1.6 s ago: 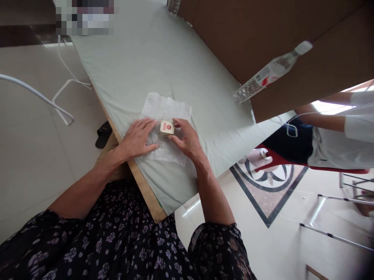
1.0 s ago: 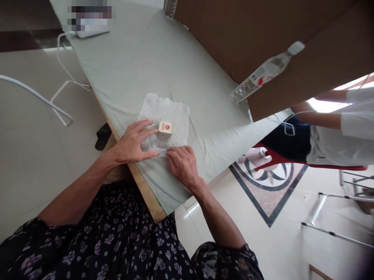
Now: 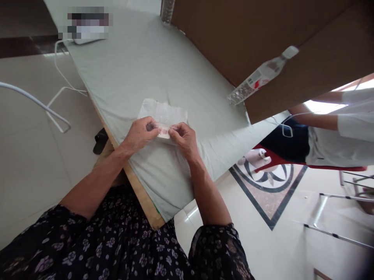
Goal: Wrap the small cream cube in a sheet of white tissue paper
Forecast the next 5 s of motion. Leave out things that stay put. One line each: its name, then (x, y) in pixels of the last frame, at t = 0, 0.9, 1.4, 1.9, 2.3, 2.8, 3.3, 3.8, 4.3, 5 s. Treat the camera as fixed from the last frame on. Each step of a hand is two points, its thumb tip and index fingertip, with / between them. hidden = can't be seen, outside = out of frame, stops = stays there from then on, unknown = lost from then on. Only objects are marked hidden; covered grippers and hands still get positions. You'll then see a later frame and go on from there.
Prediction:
white tissue paper sheet: (164, 121) (163, 124) (162, 124) (166, 124) (166, 124) (171, 124) (173, 129) stops
left hand: (160, 130)/(155, 130) (147, 127)/(145, 124) (145, 132)/(137, 125) (144, 131)/(140, 132) (149, 130)/(144, 132) (156, 134)/(160, 134) (160, 137)/(163, 136) (159, 138)/(166, 136) stops
right hand: (170, 130)/(171, 132) (162, 139)/(158, 136) (160, 138)/(158, 137) (159, 138)/(157, 137) (159, 138)/(157, 137) (160, 139)/(159, 137) (188, 141)/(191, 134) (192, 130)/(194, 123) (179, 116)/(172, 111) (177, 137)/(188, 127)

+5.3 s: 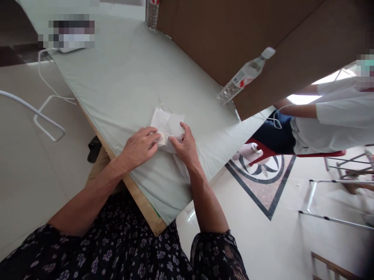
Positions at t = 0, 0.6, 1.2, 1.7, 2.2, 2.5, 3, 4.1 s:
small cream cube with red print: (161, 139) (159, 140) (156, 140) (157, 140) (156, 138) (156, 137) (156, 136) (159, 147)
white tissue paper sheet: (168, 130) (163, 126) (159, 125) (161, 128) (161, 127) (162, 126) (162, 130) (159, 143)
left hand: (154, 141)/(161, 138) (155, 141)/(162, 139) (157, 140)/(153, 136) (159, 140)/(155, 139) (159, 140)/(166, 127) (159, 140)/(164, 133) (158, 140)/(156, 127) (157, 141)/(155, 141)
right hand: (171, 137)/(179, 123) (163, 130)/(169, 116) (162, 144)/(158, 122) (170, 124)/(175, 117) (163, 118)/(168, 119) (164, 113)/(170, 117) (165, 122)/(169, 125) (161, 140)/(163, 140)

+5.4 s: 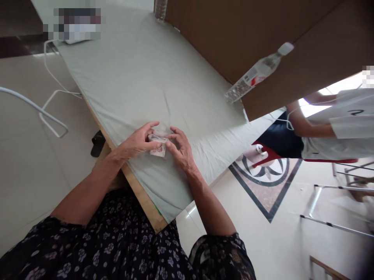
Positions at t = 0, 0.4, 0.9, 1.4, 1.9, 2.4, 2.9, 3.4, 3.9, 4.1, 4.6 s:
left hand: (163, 143)/(160, 124) (163, 136)/(161, 127) (162, 146)/(161, 127) (162, 144)/(163, 127) (162, 142)/(163, 128) (161, 139)/(164, 129) (157, 137)/(159, 127) (149, 126)/(151, 124) (154, 138)/(158, 132) (155, 141)/(158, 133) (153, 141)/(158, 141)
right hand: (164, 143)/(163, 139) (163, 143)/(164, 142) (164, 143)/(166, 139) (163, 133)/(165, 127) (165, 134)/(163, 127) (164, 148)/(156, 149) (183, 139)/(180, 135) (174, 141)/(173, 130) (162, 153)/(165, 129) (158, 155)/(161, 132) (156, 152)/(158, 135)

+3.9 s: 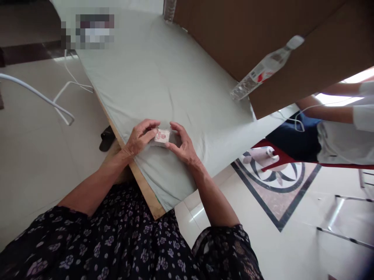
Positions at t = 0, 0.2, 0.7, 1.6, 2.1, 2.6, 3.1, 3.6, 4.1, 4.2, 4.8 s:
white tissue paper sheet: (162, 136) (162, 136) (162, 137) (162, 135) (161, 134) (162, 134) (160, 136) (159, 135) (166, 133) (167, 133) (172, 123)
left hand: (157, 130)/(161, 126) (157, 133)/(161, 126) (156, 133)/(161, 134) (153, 130)/(158, 126) (153, 130)/(157, 127) (154, 130)/(158, 127) (155, 130)/(158, 127) (157, 131)/(160, 127) (164, 136)/(164, 120) (164, 137)/(164, 118) (166, 140)/(167, 125)
right hand: (164, 144)/(168, 123) (160, 147)/(164, 126) (159, 144)/(161, 128) (158, 143)/(163, 124) (158, 143)/(163, 124) (159, 142)/(164, 126) (163, 139)/(163, 130) (162, 132)/(160, 134) (171, 117)/(167, 119) (174, 113)/(170, 114) (184, 84)/(183, 89)

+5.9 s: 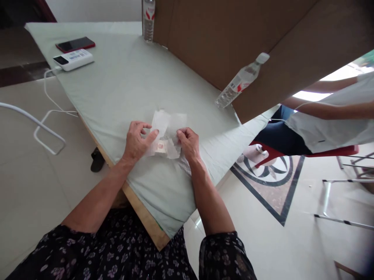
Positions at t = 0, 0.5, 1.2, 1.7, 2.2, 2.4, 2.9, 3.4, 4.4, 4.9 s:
small cream cube with red print: (161, 147) (161, 147) (161, 147) (161, 144) (203, 139) (203, 139) (203, 139) (202, 139) (158, 144) (158, 144)
white tissue paper sheet: (165, 135) (162, 136) (160, 141) stops
left hand: (156, 133)/(152, 129) (133, 132)/(133, 133) (148, 150)/(149, 150) (155, 162)/(159, 142) (156, 164)/(156, 140) (159, 156)/(159, 134) (151, 148)/(146, 130) (153, 160)/(149, 136) (151, 162)/(149, 135) (144, 166)/(149, 159)
right hand: (177, 130)/(177, 135) (182, 129)/(183, 127) (166, 166)/(164, 164) (160, 149)/(161, 134) (200, 141)/(209, 132) (170, 146)/(172, 133) (164, 146)/(166, 136) (197, 140)/(204, 130) (162, 154)/(161, 135) (164, 164)/(160, 165)

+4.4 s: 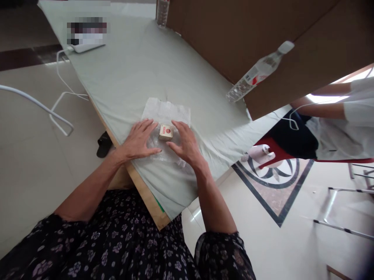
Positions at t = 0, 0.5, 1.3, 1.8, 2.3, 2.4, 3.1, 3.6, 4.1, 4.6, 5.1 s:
white tissue paper sheet: (165, 131) (168, 130) (168, 121) (169, 126) (168, 126) (167, 124) (169, 123) (175, 123) (178, 131) (177, 128) (172, 124)
left hand: (158, 150)/(157, 124) (150, 153)/(156, 147) (161, 131)/(159, 133) (162, 134)/(158, 137) (153, 132)/(151, 128) (148, 131)/(147, 125) (147, 134)/(143, 136) (161, 136)/(163, 138) (164, 138)/(166, 137) stops
right hand: (169, 143)/(169, 124) (171, 152)/(166, 153) (172, 132)/(174, 135) (181, 133)/(179, 133) (162, 142)/(160, 136) (160, 142)/(159, 135) (158, 140)/(158, 135) (161, 140)/(160, 123) (187, 144)/(188, 132) (180, 137)/(192, 126) (170, 130)/(178, 117)

